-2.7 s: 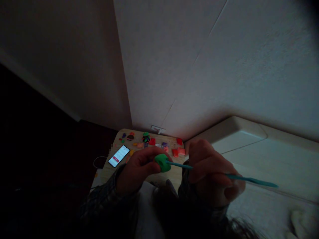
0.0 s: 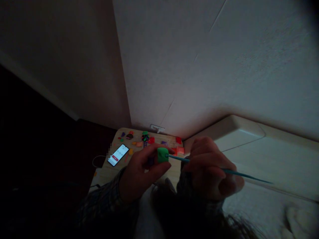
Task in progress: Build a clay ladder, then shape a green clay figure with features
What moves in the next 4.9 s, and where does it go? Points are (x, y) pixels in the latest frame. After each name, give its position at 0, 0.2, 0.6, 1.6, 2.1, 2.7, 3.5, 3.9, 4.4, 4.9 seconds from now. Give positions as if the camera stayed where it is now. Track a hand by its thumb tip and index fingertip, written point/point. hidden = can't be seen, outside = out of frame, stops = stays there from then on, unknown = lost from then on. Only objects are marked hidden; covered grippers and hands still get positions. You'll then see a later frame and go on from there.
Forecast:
teal sculpting tool: hidden (227, 171) (221, 169) (215, 174) (217, 172) (220, 168) (223, 170) stops
left hand: (170, 163)/(172, 155) (169, 162)/(169, 155) (172, 164)/(168, 161) (169, 161)/(169, 151) (168, 161)/(169, 152) (167, 161)/(169, 154) (177, 168)/(169, 156) (177, 169)/(169, 156) (176, 167)/(168, 155) (177, 167)/(168, 155)

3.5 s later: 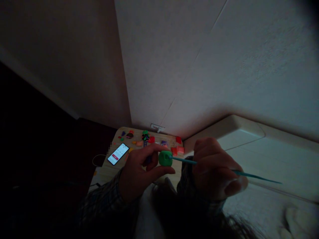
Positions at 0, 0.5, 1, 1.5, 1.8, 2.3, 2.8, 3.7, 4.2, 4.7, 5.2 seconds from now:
green clay figure head: (165, 158) (166, 158) (165, 158) (165, 158) (167, 160) (167, 159) (167, 158) (163, 154) (155, 145) (160, 150) (151, 143)
teal sculpting tool: (224, 170) (225, 170) (226, 171) (224, 169) (220, 167) (222, 168) (222, 172) (231, 175) (192, 137) (173, 139) (190, 136)
purple clay lump: (149, 160) (149, 160) (148, 160) (149, 159) (150, 161) (150, 161) (150, 160) hidden hidden hidden (166, 141)
left hand: (177, 167)/(169, 155) (178, 169)/(169, 155) (176, 167)/(168, 155) (177, 166)/(168, 154) (179, 169)/(169, 155) (178, 168)/(171, 155) (177, 167)/(171, 152) (175, 163)/(169, 151) (160, 151)/(164, 143) (167, 159)/(172, 150) (157, 147)/(160, 139)
right hand: (227, 173)/(195, 177) (228, 175)/(195, 178) (229, 177)/(194, 179) (228, 174)/(192, 177) (223, 174)/(193, 177) (228, 172)/(196, 177) (214, 174)/(186, 176) (250, 186)/(199, 175) (175, 147)/(178, 144) (163, 145)/(162, 144) (173, 143)/(178, 142)

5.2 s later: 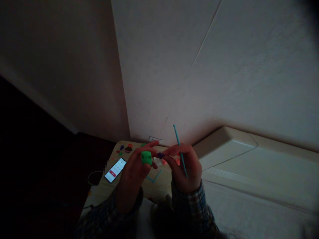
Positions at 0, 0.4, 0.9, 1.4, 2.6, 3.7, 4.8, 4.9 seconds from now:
green clay figure head: (147, 158) (147, 160) (146, 160) (145, 159) (152, 164) stops
teal sculpting tool: (180, 151) (182, 152) (193, 151) (190, 151) (191, 155) (173, 163) (178, 163) (176, 165)
left hand: (151, 162)/(155, 154) (150, 166)/(155, 157) (150, 164)/(154, 156) (147, 165)/(154, 156) (158, 174)/(161, 160) (157, 172)/(162, 159) (155, 173)/(162, 163) (156, 172)/(162, 162)
right hand: (166, 157)/(170, 157) (166, 156)/(172, 159) (177, 154)/(184, 155) (174, 154)/(180, 154) (175, 157)/(180, 155) (162, 169)/(159, 172) (158, 167)/(159, 176) (159, 168)/(158, 178)

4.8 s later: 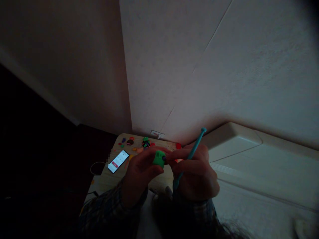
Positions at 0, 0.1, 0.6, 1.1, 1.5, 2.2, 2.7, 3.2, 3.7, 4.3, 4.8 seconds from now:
teal sculpting tool: (189, 158) (187, 160) (211, 171) (212, 175) (212, 179) (211, 178) (211, 177) (197, 150) (191, 148) (193, 151) (203, 148)
purple clay lump: hidden hidden (170, 159) (170, 160) hidden hidden hidden (170, 152) (171, 149) (166, 156) (165, 156)
left hand: (165, 168)/(171, 157) (166, 167)/(170, 156) (167, 167)/(171, 156) (169, 169)/(172, 159) (171, 172)/(172, 160) (171, 172)/(171, 160) (171, 173)/(171, 161) (164, 170)/(168, 153) (162, 168)/(166, 152) (163, 169)/(166, 153) (164, 169)/(165, 154)
right hand: (167, 162)/(169, 170) (168, 162)/(167, 173) (227, 188)/(185, 169) (230, 187)/(188, 184) (222, 193)/(187, 189) (217, 186)/(187, 188) (218, 186)/(186, 189) (189, 147)/(181, 147) (169, 151)/(176, 145) (173, 151)/(179, 153) (188, 147)/(192, 149)

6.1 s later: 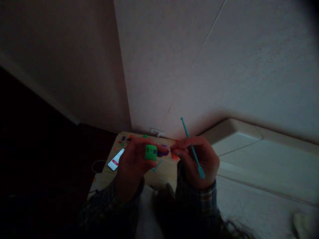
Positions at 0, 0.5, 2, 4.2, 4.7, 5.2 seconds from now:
green clay figure head: (151, 152) (153, 153) (157, 156) (160, 158) (151, 155) (155, 158)
teal sculpting tool: (192, 148) (187, 149) (186, 151) (215, 169) (203, 148) (189, 149)
left hand: (158, 161)/(154, 145) (159, 163)/(155, 147) (165, 165)/(161, 148) (171, 167)/(165, 150) (155, 168)/(156, 149) (162, 169)/(160, 149)
right hand: (171, 148)/(178, 150) (166, 151)/(172, 152) (173, 152)/(173, 149) (207, 174)/(178, 169) (201, 148)/(179, 153) (166, 150)/(167, 150)

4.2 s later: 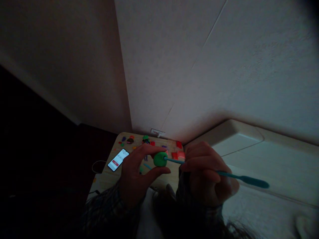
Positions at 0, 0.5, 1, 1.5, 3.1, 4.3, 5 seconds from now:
green clay figure head: (160, 159) (152, 157) (156, 160) (155, 157) (159, 159) (160, 160) (161, 162)
teal sculpting tool: (215, 172) (203, 150) (189, 151) (192, 151) (202, 151) (220, 171) (217, 173)
purple clay lump: hidden (163, 156) (166, 149) hidden hidden hidden hidden
left hand: (171, 169)/(165, 152) (156, 170)/(157, 151) (163, 172)/(160, 151) (163, 167)/(159, 150) (170, 169)/(165, 152) (168, 170)/(164, 153) (170, 172)/(165, 154)
right hand: (207, 177)/(179, 171) (201, 150)/(180, 155) (166, 151)/(167, 152) (176, 150)/(175, 155) (208, 151)/(180, 149) (234, 179)/(197, 179) (228, 182)/(195, 181)

